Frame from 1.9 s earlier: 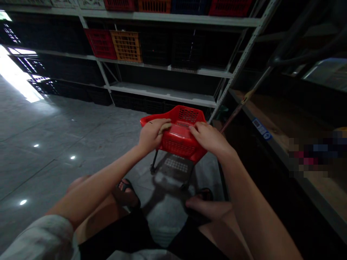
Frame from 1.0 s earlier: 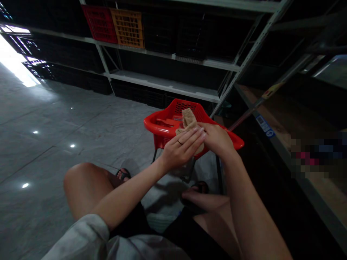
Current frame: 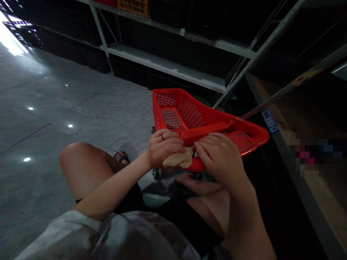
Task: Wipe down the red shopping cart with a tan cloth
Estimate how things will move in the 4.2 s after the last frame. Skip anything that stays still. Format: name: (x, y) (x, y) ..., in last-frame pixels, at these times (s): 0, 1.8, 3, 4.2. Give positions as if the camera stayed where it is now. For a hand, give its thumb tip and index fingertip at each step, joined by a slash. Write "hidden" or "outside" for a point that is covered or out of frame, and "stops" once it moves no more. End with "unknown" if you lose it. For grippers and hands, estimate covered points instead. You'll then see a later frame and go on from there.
red shopping cart: (190, 129) (175, 130) (186, 131) (185, 131)
tan cloth: (179, 158) (153, 145) hidden (180, 145)
left hand: (180, 160)/(184, 150) (159, 147)/(158, 138) (157, 121)/(162, 120) (200, 154)/(198, 142)
right hand: (195, 142)/(193, 152) (183, 145)/(176, 136) (195, 153)/(187, 140) (196, 134)/(191, 132)

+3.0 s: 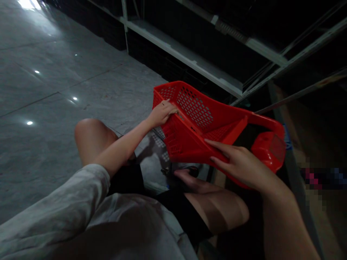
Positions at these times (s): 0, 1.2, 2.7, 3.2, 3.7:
tan cloth: hidden (193, 142) hidden (165, 126) (168, 107)
left hand: (175, 113)/(178, 113) (213, 155)/(211, 143) unknown
right hand: (212, 154)/(204, 139) (219, 136)/(209, 132) (186, 134)/(189, 132) (187, 135)/(189, 133) (194, 136)/(189, 133)

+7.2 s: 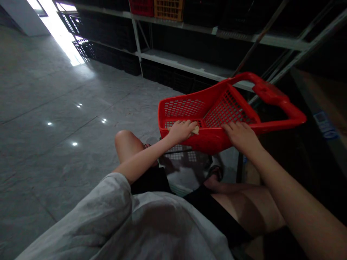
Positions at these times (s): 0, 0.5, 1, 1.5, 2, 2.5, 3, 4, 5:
red shopping cart: (214, 118) (209, 108) (211, 109) (210, 108) (209, 107) (203, 105) (197, 106) (201, 104) hidden
tan cloth: (195, 130) (185, 131) (216, 140) (214, 129) (199, 134) (185, 138) (202, 123) (193, 128) (211, 124)
left hand: (192, 131)/(197, 124) (180, 136)/(183, 129) (203, 149)/(204, 135) (192, 140)/(189, 143) (205, 120)/(204, 120) (196, 122)/(196, 124) (189, 123)/(187, 126) (201, 114)/(192, 124) unknown
right hand: (228, 131)/(224, 128) (194, 128)/(193, 121) (218, 148)/(219, 143) (215, 133)/(219, 127) unknown

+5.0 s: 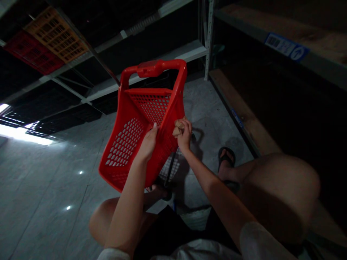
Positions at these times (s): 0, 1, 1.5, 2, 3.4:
red shopping cart: hidden (144, 131) (146, 129) (144, 128) (166, 119)
tan cloth: (178, 129) (176, 129) (166, 160) hidden (200, 146)
right hand: (180, 130)/(178, 122) (176, 129)/(178, 123) (161, 167)/(160, 160) unknown

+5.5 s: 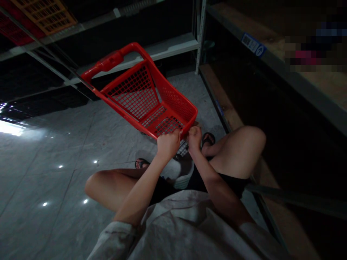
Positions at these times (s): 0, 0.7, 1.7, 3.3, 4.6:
tan cloth: hidden (196, 120) (193, 127) (196, 131) (203, 122)
left hand: (180, 133)/(176, 135) (174, 135)/(173, 132) (182, 131)/(180, 128) (185, 127)/(179, 127) (168, 116)/(159, 120)

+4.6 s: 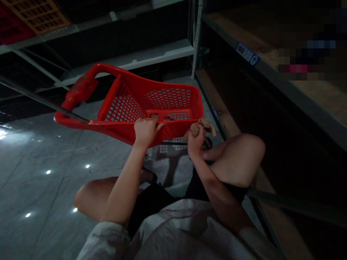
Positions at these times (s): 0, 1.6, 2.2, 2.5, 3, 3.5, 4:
red shopping cart: (141, 108) (142, 116) (137, 116) (140, 114) (141, 114) (140, 114) (140, 117)
tan cloth: (201, 129) (209, 117) (213, 119) (179, 138) (180, 133) (182, 128) (211, 118)
left hand: (166, 123)/(157, 126) (173, 127)/(169, 125) (158, 130)/(155, 130) (163, 127)/(158, 128) (165, 125)/(161, 126) (164, 127)/(160, 127) (163, 128)/(158, 130)
right hand: (191, 133)/(194, 127) (208, 119)/(210, 115) (205, 124)/(210, 119) (175, 139)/(178, 135) unknown

